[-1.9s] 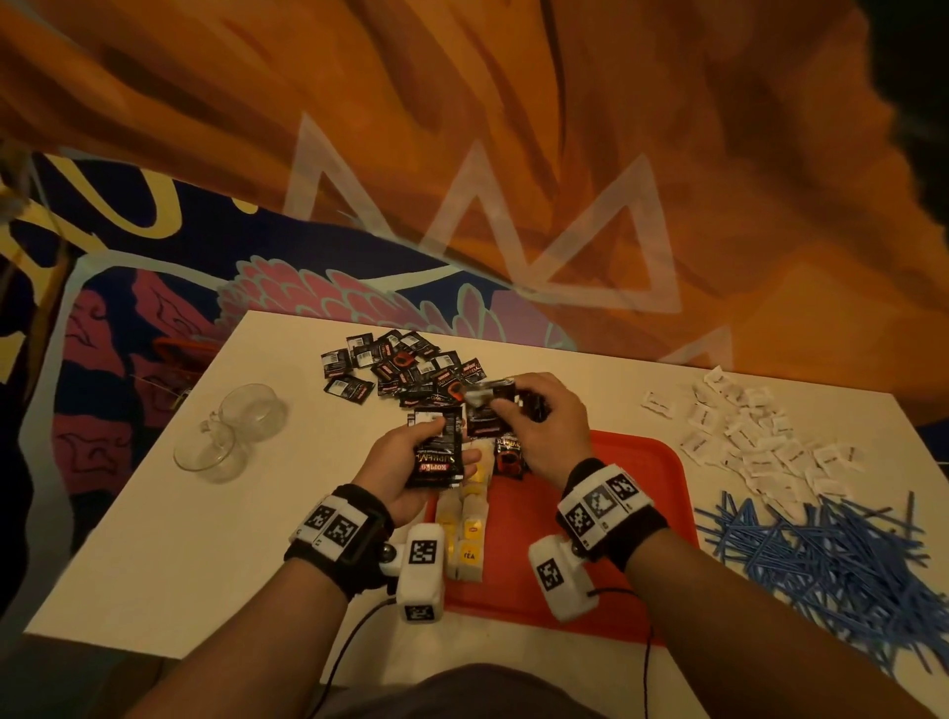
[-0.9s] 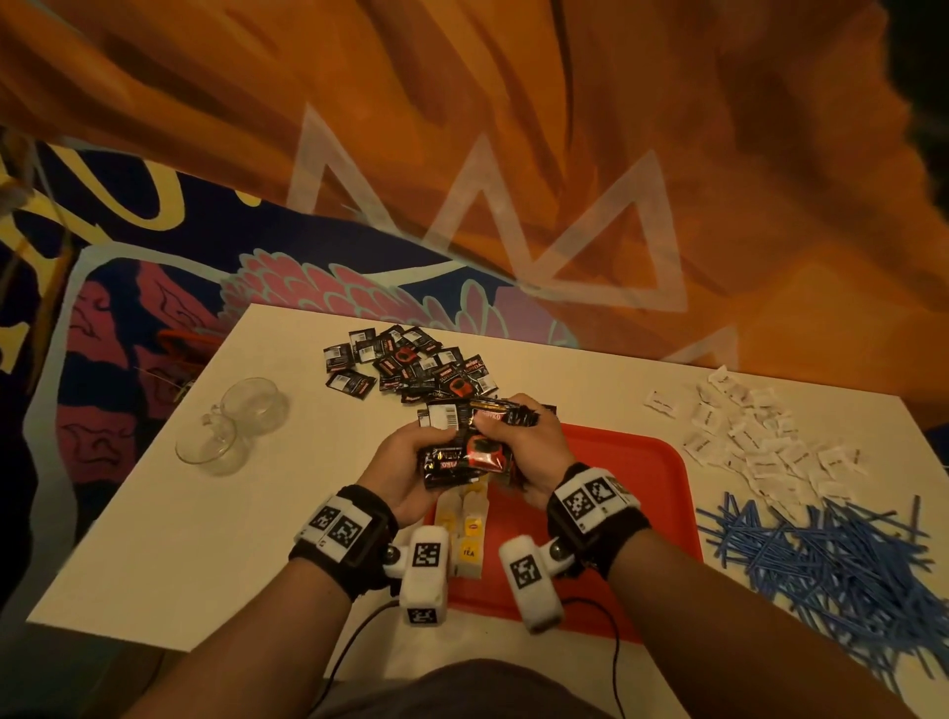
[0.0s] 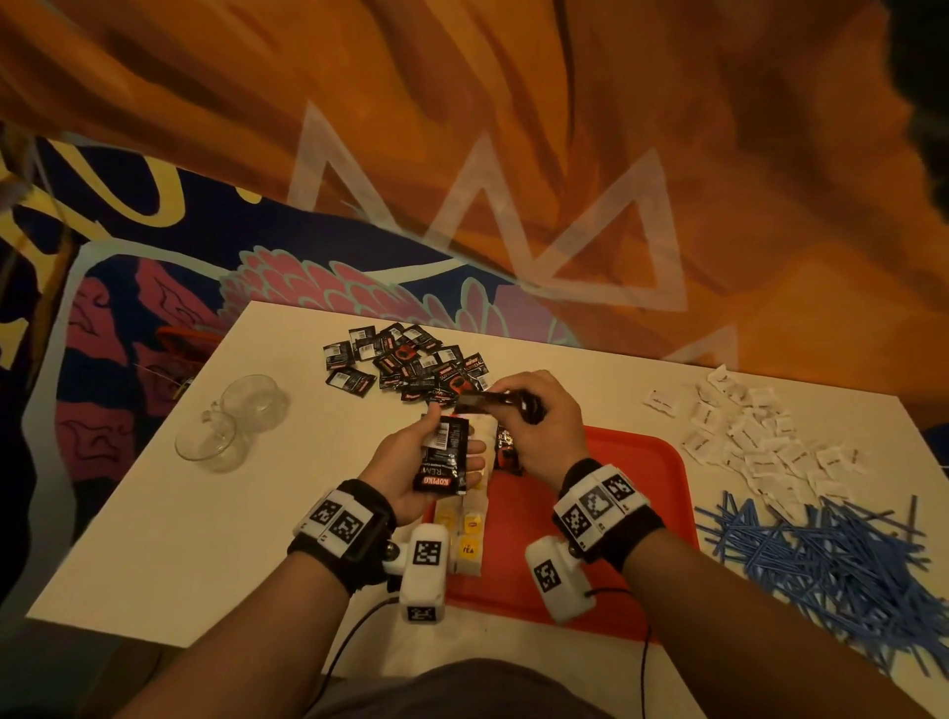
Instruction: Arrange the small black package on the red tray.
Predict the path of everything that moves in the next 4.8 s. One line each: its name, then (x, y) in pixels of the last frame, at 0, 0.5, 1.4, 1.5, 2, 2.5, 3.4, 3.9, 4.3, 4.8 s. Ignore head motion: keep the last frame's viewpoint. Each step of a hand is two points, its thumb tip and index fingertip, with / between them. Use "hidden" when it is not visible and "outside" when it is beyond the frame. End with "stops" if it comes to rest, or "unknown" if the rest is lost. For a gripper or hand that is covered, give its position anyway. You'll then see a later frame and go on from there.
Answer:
stack of black sachets: (442, 454) (451, 445) (510, 438) (510, 429) (523, 429) (505, 442) (514, 436) (515, 438) (513, 435) (527, 424)
left hand: (435, 400)/(473, 430) (457, 426)/(465, 427) (465, 398)/(466, 390) (485, 417)/(493, 408) (505, 425)/(510, 421) (498, 442)/(502, 439) (534, 406)/(530, 397) (540, 404)/(547, 406) (537, 400)/(547, 402) (540, 419)/(524, 385)
right hand: (487, 402)/(490, 389) (486, 438)/(489, 410) (530, 372)/(499, 383) (544, 367)/(500, 374) (518, 419)/(508, 374) (507, 427)/(522, 367) (492, 474)/(480, 411) (486, 481)/(480, 401) (487, 501)/(494, 362) (537, 438)/(545, 427)

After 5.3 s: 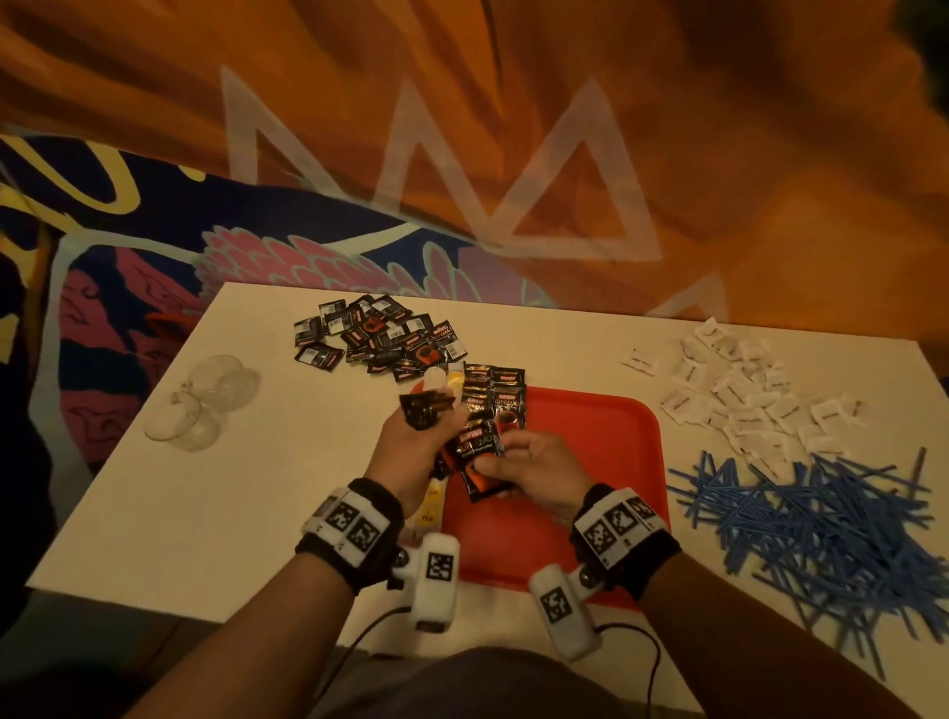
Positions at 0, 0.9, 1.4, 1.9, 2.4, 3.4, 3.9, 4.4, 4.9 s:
stack of black sachets: (433, 422) (391, 451) (388, 451) (390, 456) (429, 417) (383, 426) (360, 437) (369, 443) (410, 428)
small black sachet: (477, 455) (512, 421) (508, 418) (507, 426) (507, 411) stops
small black sachet: hidden hidden hidden hidden hidden (476, 438) (473, 422) (471, 424) (469, 410)
left hand: (465, 412)/(458, 396) (404, 440)/(409, 438) (402, 442)/(406, 437) (402, 446)/(407, 440) (454, 421)/(453, 406) (406, 409)/(404, 413) (375, 424)/(381, 424) (375, 436)/(384, 429) (430, 430)/(428, 415)
right hand: (476, 463)/(482, 458) (519, 423)/(524, 422) (516, 420)/(523, 418) (522, 420)/(530, 416) (443, 443)/(453, 434) (488, 444)/(494, 438) (481, 432)/(492, 431) (484, 431)/(493, 432) (439, 435)/(448, 434)

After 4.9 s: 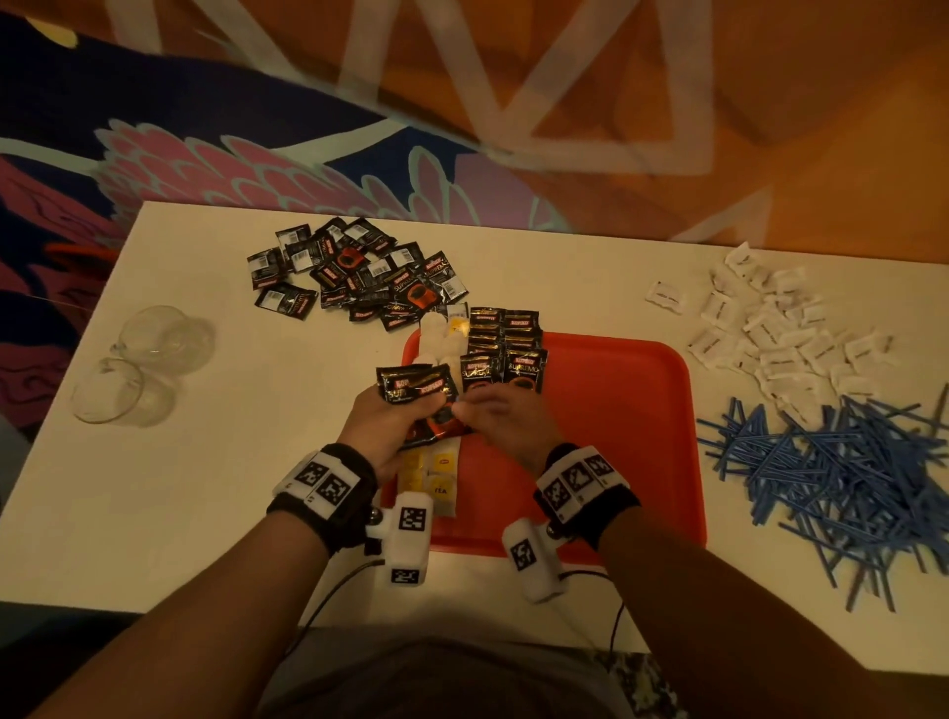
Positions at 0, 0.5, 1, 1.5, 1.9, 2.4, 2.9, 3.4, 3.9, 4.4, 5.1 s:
stack of black sachets: (418, 399) (420, 384) (426, 372) hidden hidden hidden hidden hidden hidden (454, 367) (438, 355)
small black sachet: hidden (464, 414) (489, 408) (524, 383) (518, 390) (521, 385) (523, 385) (522, 378) (519, 380) (520, 368) (520, 368)
left hand: (443, 401)/(438, 381) (454, 379)/(452, 372) (455, 366)/(449, 350) (474, 418)/(491, 377) (473, 419)/(496, 377) (474, 421)/(495, 379) (472, 423)/(489, 379) (472, 415)/(488, 368) (472, 412)/(482, 366) (479, 368)/(474, 356) (469, 353)/(466, 342)
right hand: (455, 406)/(462, 401) (468, 420)/(474, 407) (506, 412)/(504, 401) (533, 391)/(546, 387) (529, 383)/(545, 379) (541, 382)/(543, 373) (527, 381)/(544, 375) (522, 372)/(541, 367) (527, 376)/(548, 370) (481, 391)/(489, 390) (468, 418)/(476, 406)

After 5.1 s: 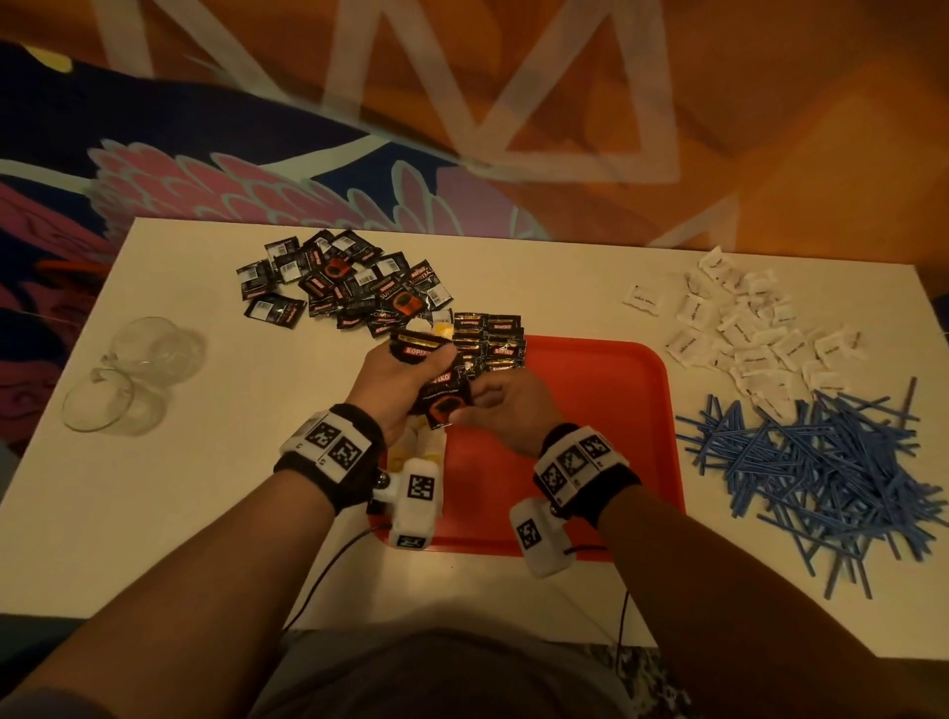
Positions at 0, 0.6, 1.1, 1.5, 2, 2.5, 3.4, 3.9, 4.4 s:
stack of black sachets: (420, 356) (386, 375) (355, 403) (365, 410) (408, 387) (428, 378) (427, 368) hidden hidden
small black sachet: (445, 397) (457, 406) (465, 391) (465, 391) (464, 382) stops
small black sachet: hidden hidden hidden hidden hidden (454, 401) (504, 394) stops
left hand: (450, 354)/(447, 343) (409, 352)/(415, 366) (370, 381)/(379, 388) (380, 387)/(389, 394) (427, 382)/(423, 372) (459, 372)/(450, 368) (435, 375)/(449, 360) (447, 410)/(468, 385) (448, 406)/(469, 379)
right hand: (450, 416)/(458, 405) (472, 420)/(472, 415) (477, 406)/(491, 401) (475, 404)/(488, 406) (447, 397)/(457, 400) (456, 418)/(459, 408) (512, 412)/(514, 403) (508, 407)/(523, 399) (503, 398)/(525, 392)

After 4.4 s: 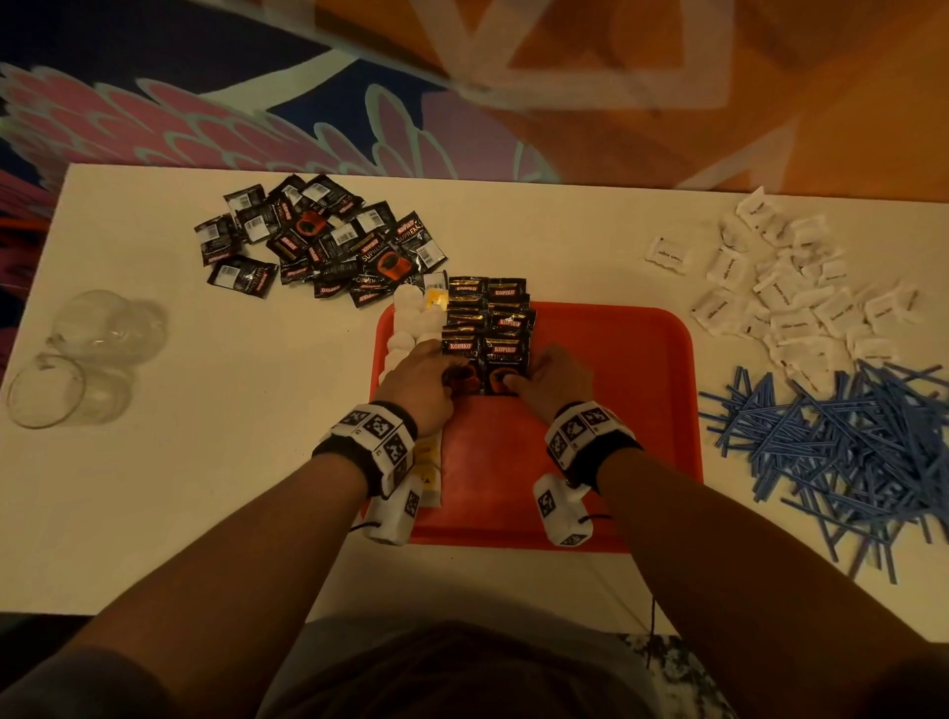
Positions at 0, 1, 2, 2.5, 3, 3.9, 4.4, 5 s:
stack of black sachets: hidden (434, 353) (343, 343) (321, 373) (360, 384) (454, 400) (508, 378) (507, 371)
left hand: (444, 388)/(467, 355) (468, 342)/(460, 333) (370, 328)/(375, 335) (346, 368)/(342, 360) (387, 371)/(376, 358) (447, 368)/(436, 363) (443, 396)/(467, 370) (453, 407)/(471, 369)
right hand: (505, 376)/(531, 368) (450, 391)/(456, 380) (472, 393)/(478, 383) (470, 387)/(483, 390) (469, 383)/(482, 385) (461, 413)/(461, 402) (520, 402)/(527, 393) (505, 386)/(528, 377)

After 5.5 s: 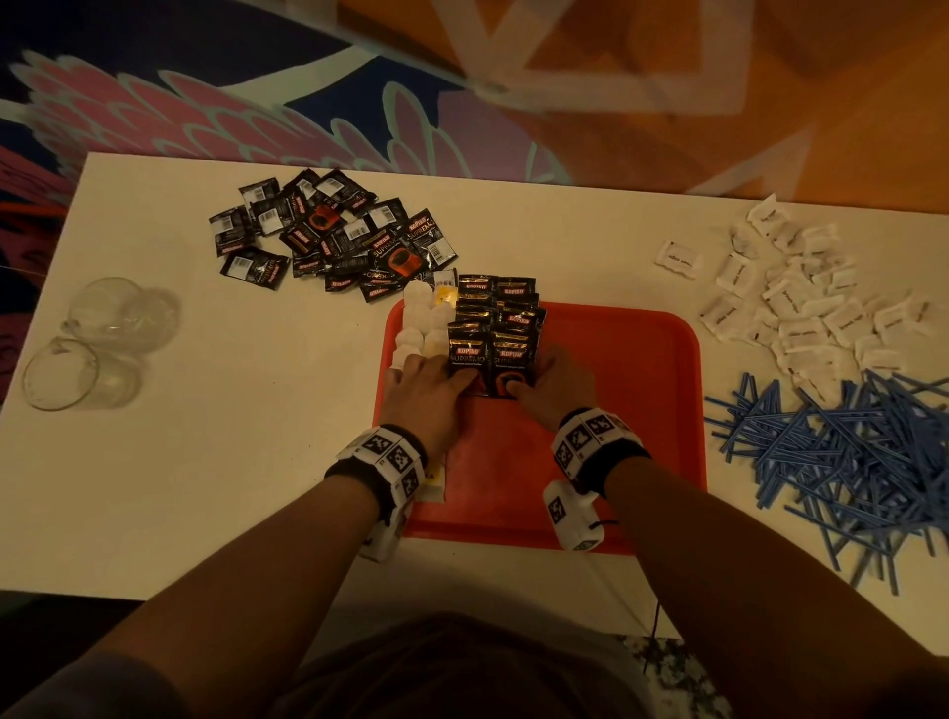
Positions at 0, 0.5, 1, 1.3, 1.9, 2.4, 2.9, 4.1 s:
bunch of black sachets: hidden (355, 266) (355, 266) (356, 259) (264, 363) (285, 357) (277, 369) (323, 396)
left hand: (455, 399)/(476, 360) (454, 400)/(478, 360) (392, 319)/(402, 277) (380, 318)/(393, 269) (278, 393)/(262, 357) (287, 362)/(266, 335) (265, 350)/(264, 343) (328, 397)/(341, 379)
right hand: (509, 380)/(537, 365) (501, 364)/(533, 328) (510, 362)/(530, 326) (499, 383)/(511, 356) (369, 387)/(375, 370) (319, 408)/(301, 352) (309, 407)/(295, 362) (407, 392)/(409, 372)

